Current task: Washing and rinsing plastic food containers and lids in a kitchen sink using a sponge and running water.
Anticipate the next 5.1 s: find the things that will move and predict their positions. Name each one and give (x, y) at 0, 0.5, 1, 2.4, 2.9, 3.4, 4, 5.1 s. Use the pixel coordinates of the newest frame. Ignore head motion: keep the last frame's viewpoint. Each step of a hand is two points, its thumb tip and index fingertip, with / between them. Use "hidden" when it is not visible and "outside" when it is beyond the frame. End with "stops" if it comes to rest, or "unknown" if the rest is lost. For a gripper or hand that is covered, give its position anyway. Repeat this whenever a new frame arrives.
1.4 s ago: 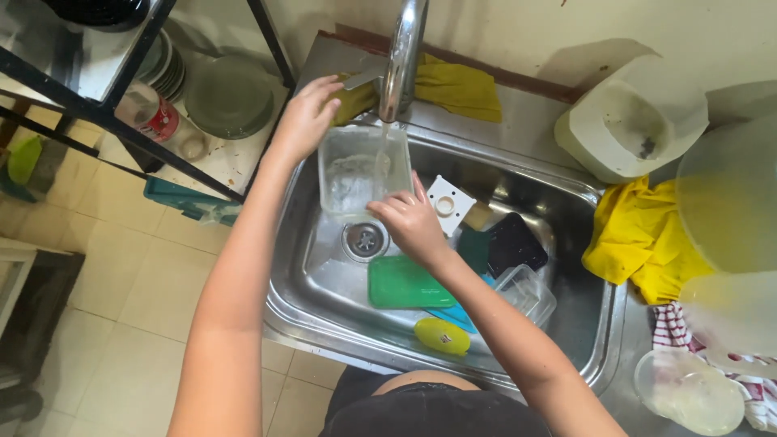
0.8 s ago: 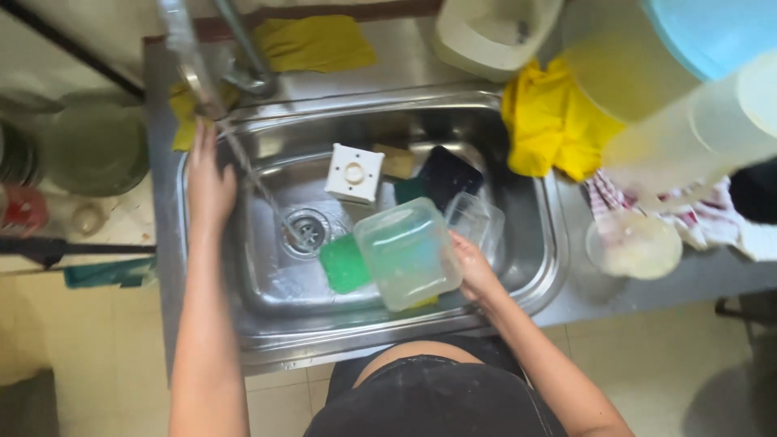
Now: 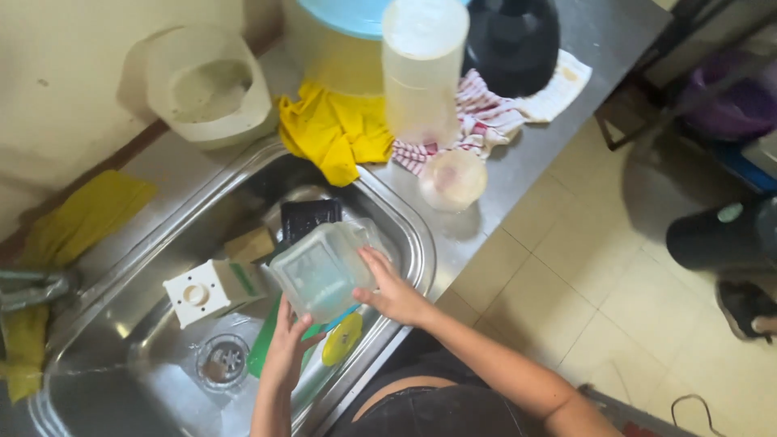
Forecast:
clear square plastic container: (321, 272) (335, 309) outside outside outside outside outside outside
left hand: (307, 318)/(293, 289) (309, 360)/(297, 302) (427, 404)/(484, 412) outside outside outside outside outside
right hand: (357, 292)/(358, 250) (376, 353)/(382, 305) outside/(556, 426) outside outside outside outside outside

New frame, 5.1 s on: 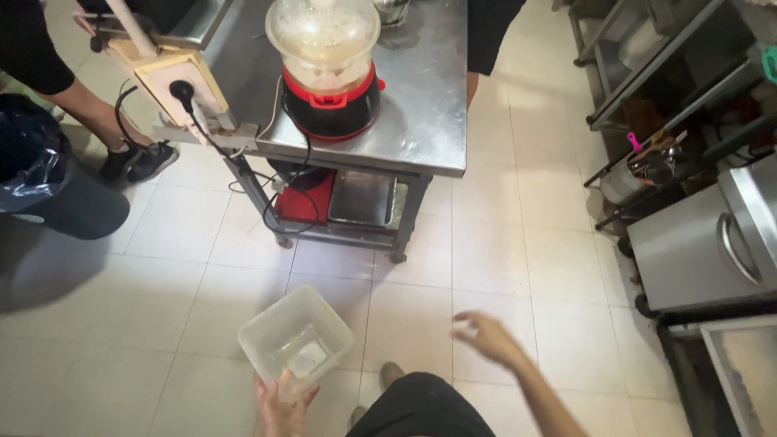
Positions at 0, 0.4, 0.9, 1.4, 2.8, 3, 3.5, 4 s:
clear square plastic container: (296, 341) (391, 317) (444, 327) (512, 337) (738, 135) (739, 97) (700, 30) outside
left hand: (275, 380)/(263, 359) (357, 339)/(337, 310) (394, 333)/(398, 307) (470, 346)/(472, 300) (720, 123)/(713, 99) (732, 82)/(718, 70) (688, 23)/(677, 11) outside
right hand: (454, 331)/(455, 320) (433, 313)/(424, 282) (493, 333)/(479, 302) (568, 350)/(554, 322) (759, 172)/(758, 156) (762, 133)/(760, 118) (727, 48)/(713, 49) (672, 7)/(662, 10)

